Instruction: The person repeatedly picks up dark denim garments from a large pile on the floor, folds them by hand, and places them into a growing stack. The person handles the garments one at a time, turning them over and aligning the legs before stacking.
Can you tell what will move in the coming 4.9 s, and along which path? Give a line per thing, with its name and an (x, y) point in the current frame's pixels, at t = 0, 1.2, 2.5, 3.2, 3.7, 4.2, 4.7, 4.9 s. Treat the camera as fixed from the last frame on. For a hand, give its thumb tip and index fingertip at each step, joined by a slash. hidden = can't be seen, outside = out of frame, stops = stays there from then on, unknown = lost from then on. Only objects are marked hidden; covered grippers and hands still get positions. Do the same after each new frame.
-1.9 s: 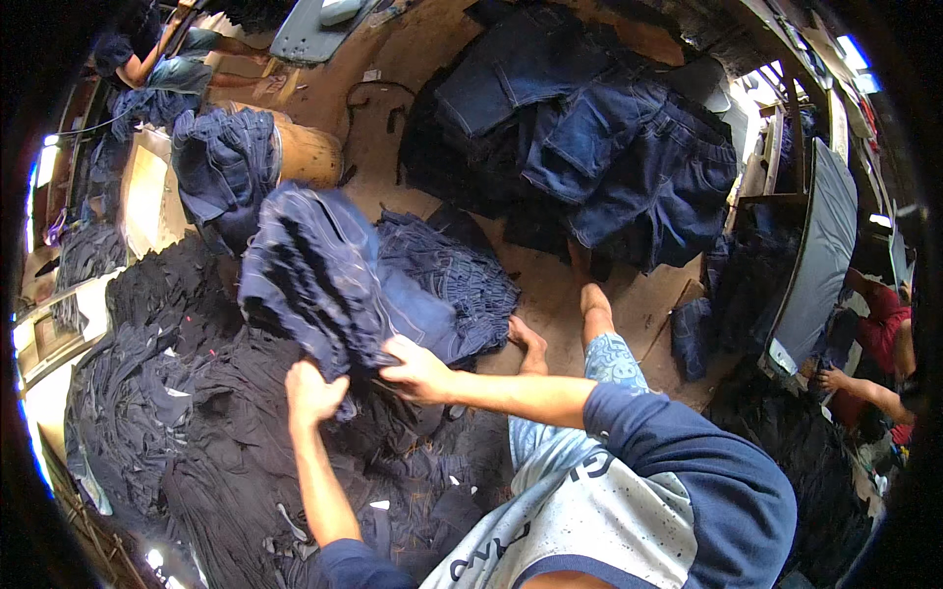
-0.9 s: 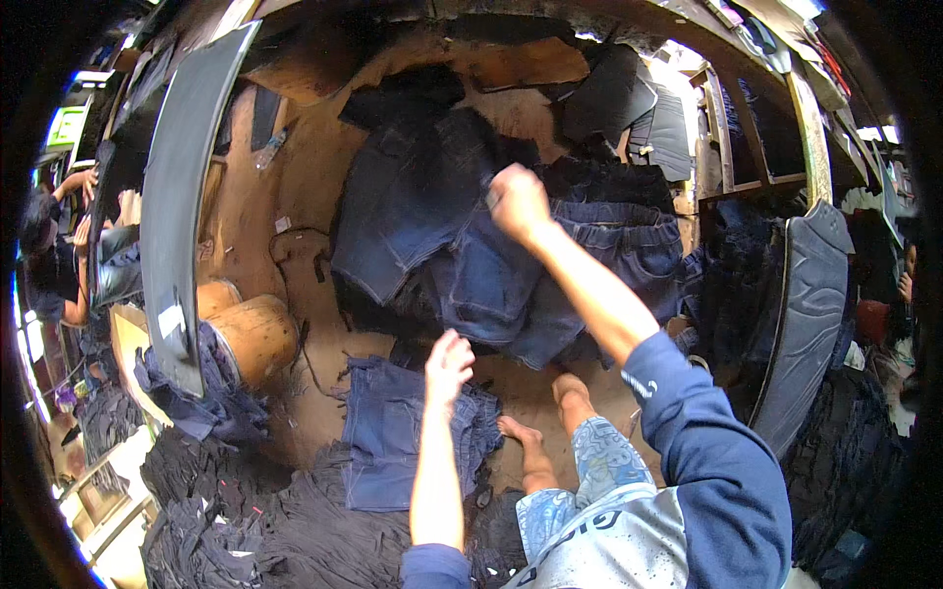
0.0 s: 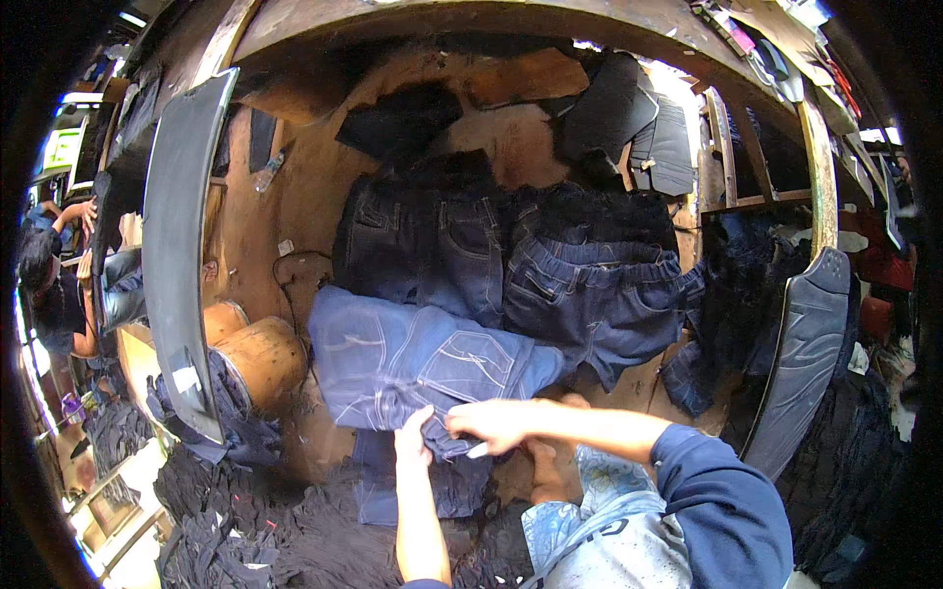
dark blue denim shorts: (424, 368) (493, 476) (364, 574) (412, 491) (408, 482) stops
dark blue denim shorts: (424, 250) (424, 276) (379, 570) hidden hidden hidden hidden hidden
dark blue denim shorts: (597, 302) (597, 302) (597, 302) (597, 302) (593, 279) (541, 375) (533, 367) (525, 415)
left hand: (426, 412)/(423, 403) (512, 535)/(507, 527) outside (507, 508)/(476, 499) (486, 468)/(469, 459) (533, 404)/(530, 390) (526, 410)/(523, 400) (521, 474)/(504, 448)
right hand: (467, 439)/(455, 426) (462, 207)/(470, 194) outside (558, 480)/(549, 469) (644, 271)/(683, 237) (609, 309)/(635, 282) (550, 467)/(532, 441) (625, 270)/(640, 231)

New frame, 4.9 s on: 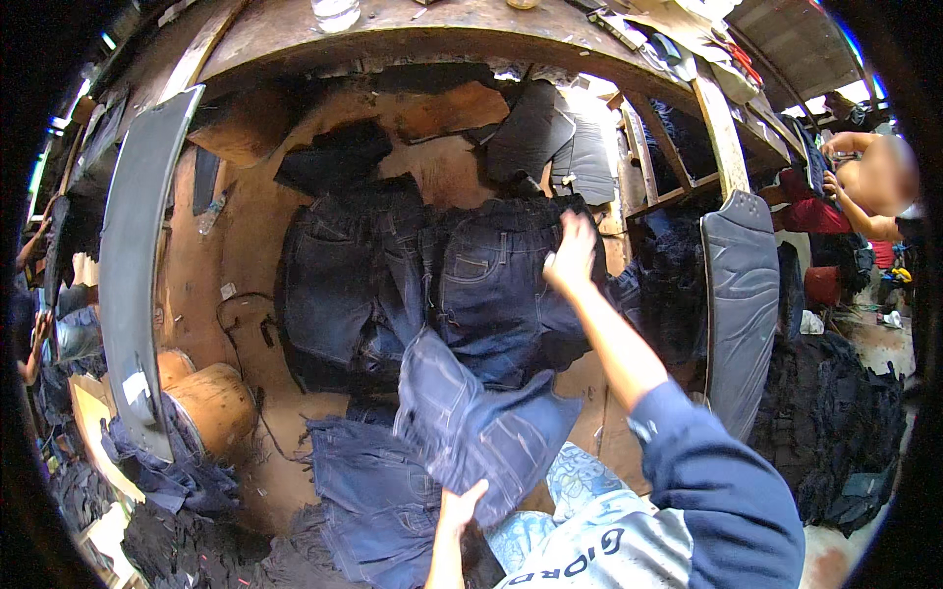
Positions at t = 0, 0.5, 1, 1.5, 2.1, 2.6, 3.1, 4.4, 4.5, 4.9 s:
dark blue denim shorts: (479, 427) (467, 434) (467, 440) (319, 566) hidden hidden hidden hidden hidden hidden
dark blue denim shorts: (508, 287) (521, 334) (536, 290) outside (376, 544) (363, 509) stops
dark blue denim shorts: hidden hidden hidden (508, 304) (508, 304) (508, 304) (532, 383) (466, 470) (469, 473) (473, 462)
left hand: (486, 483)/(464, 461) (475, 497)/(453, 477) (481, 501)/(458, 484) outside (466, 522)/(429, 519) (447, 488)/(421, 481) (487, 395)/(476, 388) (460, 534)/(445, 519) (461, 533)/(446, 519) (471, 518)/(453, 506)
right hand: (554, 266)/(562, 226) (550, 333)/(543, 313) (558, 331)/(556, 323) outside (502, 497)/(498, 489) (536, 261)/(552, 201) (496, 419)/(481, 401) (520, 226)/(498, 208) (530, 241)/(522, 235) (503, 266)/(464, 207)

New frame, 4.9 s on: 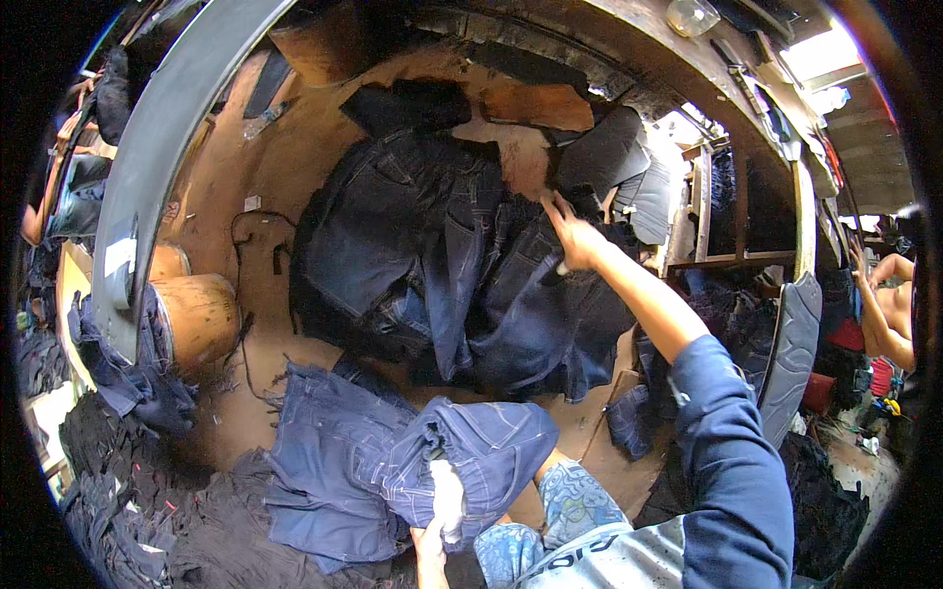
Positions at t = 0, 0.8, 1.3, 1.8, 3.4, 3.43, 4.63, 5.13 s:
dark blue denim shorts: (464, 459) (304, 510) (289, 501) (342, 465) (333, 464) stops
dark blue denim shorts: (545, 302) (401, 435) (329, 458) hidden hidden hidden hidden hidden
dark blue denim shorts: hidden (551, 294) (551, 294) (551, 294) (515, 403) (514, 404) (431, 439) (282, 522)
dark blue denim shorts: hidden hidden hidden hidden (545, 293) (545, 294) (526, 535) (305, 560)
left hand: (445, 517)/(426, 499) (340, 588)/(314, 579) (376, 548)/(349, 537) (405, 520)/(377, 518) (510, 440)/(463, 431) (509, 443)/(462, 434) (416, 538)/(382, 515) (367, 585)/(338, 571)
right hand: (563, 268)/(546, 196) outside (377, 537)/(406, 522) (530, 319)/(535, 292) (541, 253)/(536, 231) (543, 269)/(539, 252) (421, 569)/(441, 555) (397, 583)/(401, 577)

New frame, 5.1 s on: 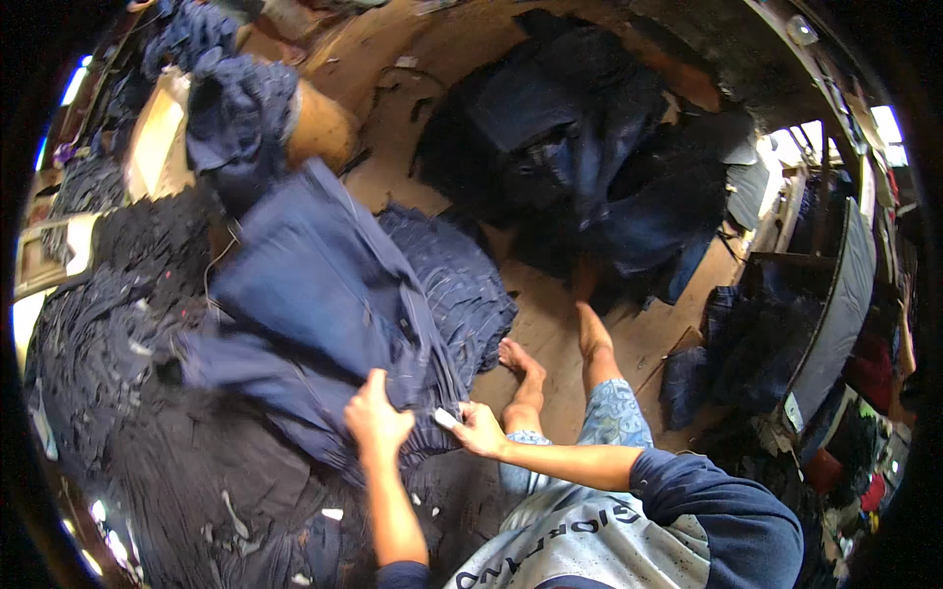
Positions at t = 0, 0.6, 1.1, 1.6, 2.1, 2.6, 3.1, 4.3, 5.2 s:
dark blue denim shorts: (332, 317) (399, 321) stops
dark blue denim shorts: (656, 214) (656, 214) (637, 264) (638, 233) (646, 236) (615, 281) (614, 280) (589, 238) (578, 266)
left hand: (404, 412)/(381, 379) (452, 414)/(419, 385) (668, 272)/(643, 260) (666, 257)/(637, 240) (620, 260)/(615, 261) (594, 299)/(563, 288) (587, 297)/(565, 287) (592, 293)/(546, 271) (544, 301)/(514, 292)
right hand: (443, 418)/(447, 417) (685, 179)/(682, 156) (659, 210)/(655, 207) (673, 203)/(676, 205) (636, 230)/(643, 227) (692, 166)/(682, 155) (671, 190)/(671, 182) (562, 250)/(579, 251) (656, 195)/(662, 180)

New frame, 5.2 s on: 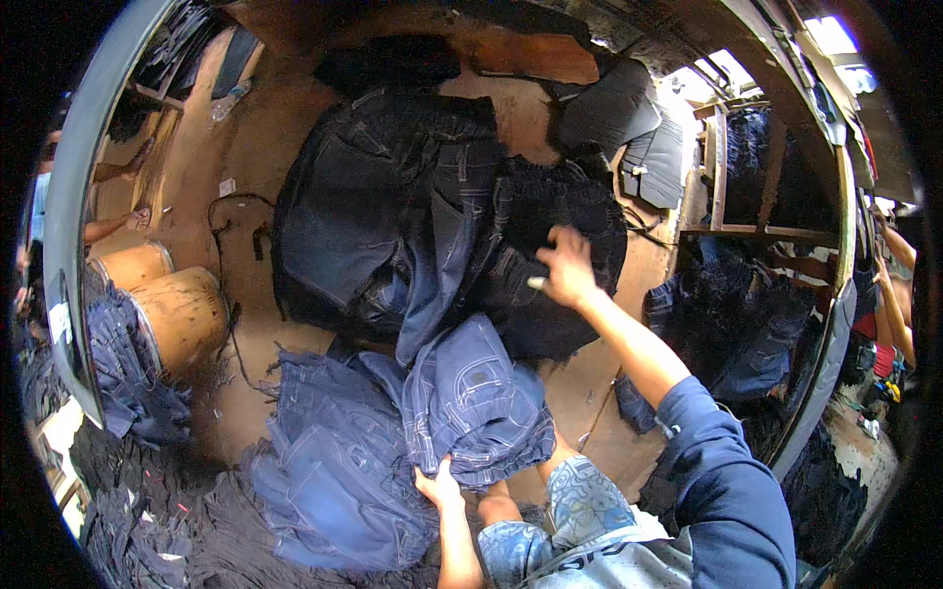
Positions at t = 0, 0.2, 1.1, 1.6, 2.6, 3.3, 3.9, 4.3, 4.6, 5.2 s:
dark blue denim shorts: (471, 401) (470, 398) (242, 536) (318, 516) (332, 473) stops
dark blue denim shorts: (553, 265) (553, 265) outside (351, 556) (351, 492) hidden hidden hidden hidden hidden
dark blue denim shorts: (386, 214) (386, 214) (386, 214) (386, 214) (386, 214) (386, 214) (367, 301) (364, 264) (387, 274) (420, 433)
left hand: (448, 457)/(418, 452) (449, 456)/(420, 449) outside (382, 575)/(348, 564) (385, 529)/(351, 522) (370, 459)/(345, 449) (380, 322)/(365, 301) (391, 326)/(392, 304) (415, 332)/(404, 317) (419, 487)/(399, 470)
right hand: (537, 281)/(541, 257) (546, 255)/(547, 233) outside (415, 563)/(427, 555) (399, 477)/(411, 469) (458, 239)/(508, 207) (456, 245)/(487, 204) (443, 355)/(423, 309) (442, 375)/(441, 326) (458, 199)/(459, 182)

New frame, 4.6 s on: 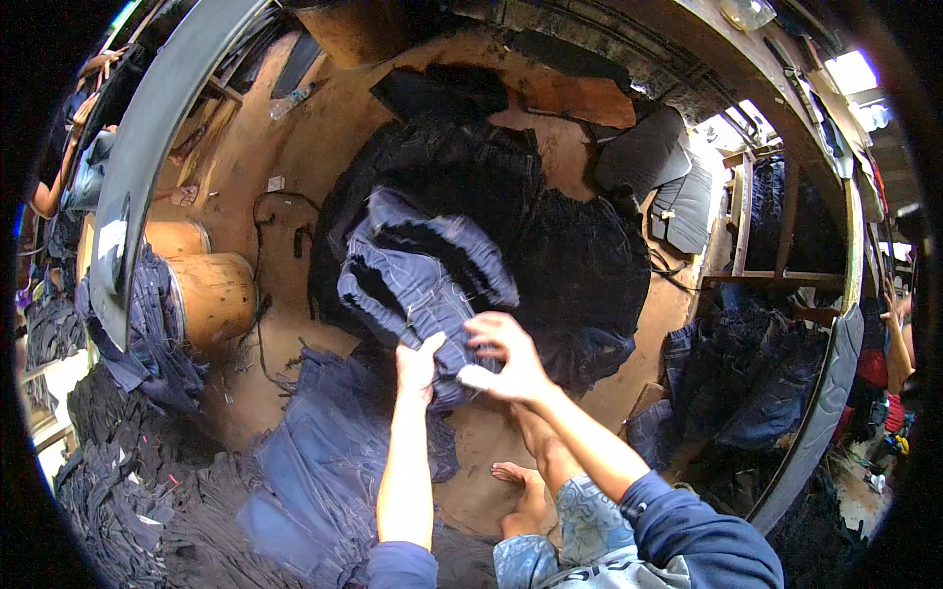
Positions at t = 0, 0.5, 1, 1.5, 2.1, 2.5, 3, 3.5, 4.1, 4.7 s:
dark blue denim shorts: (420, 287) (429, 447) (456, 445) (467, 572) (492, 505) (492, 505) (492, 505) (492, 505) (492, 505) hidden
dark blue denim shorts: hidden (426, 233) (424, 226) (461, 588) (472, 556) hidden hidden hidden hidden hidden
dark blue denim shorts: hidden hidden hidden hidden hidden hidden (565, 294) (559, 367) (537, 369) (507, 405)
dark blue denim shorts: hidden hidden hidden hidden hidden hidden hidden (580, 257) (580, 257) (548, 309)
left hand: (442, 336)/(434, 322) (421, 491)/(403, 474) (456, 501)/(440, 483) outside (524, 550)/(501, 553) (558, 528)/(540, 518) (475, 480)/(468, 473) (552, 362)/(531, 344) (536, 389)/(523, 366) (509, 441)/(501, 424)
right hand: (464, 375)/(469, 330) (496, 220)/(499, 204) (462, 317)/(465, 305) outside (556, 526)/(544, 516) (566, 421)/(568, 411) (600, 252)/(631, 220) (606, 283)/(622, 249) (580, 331)/(573, 300) (603, 339)/(613, 319)

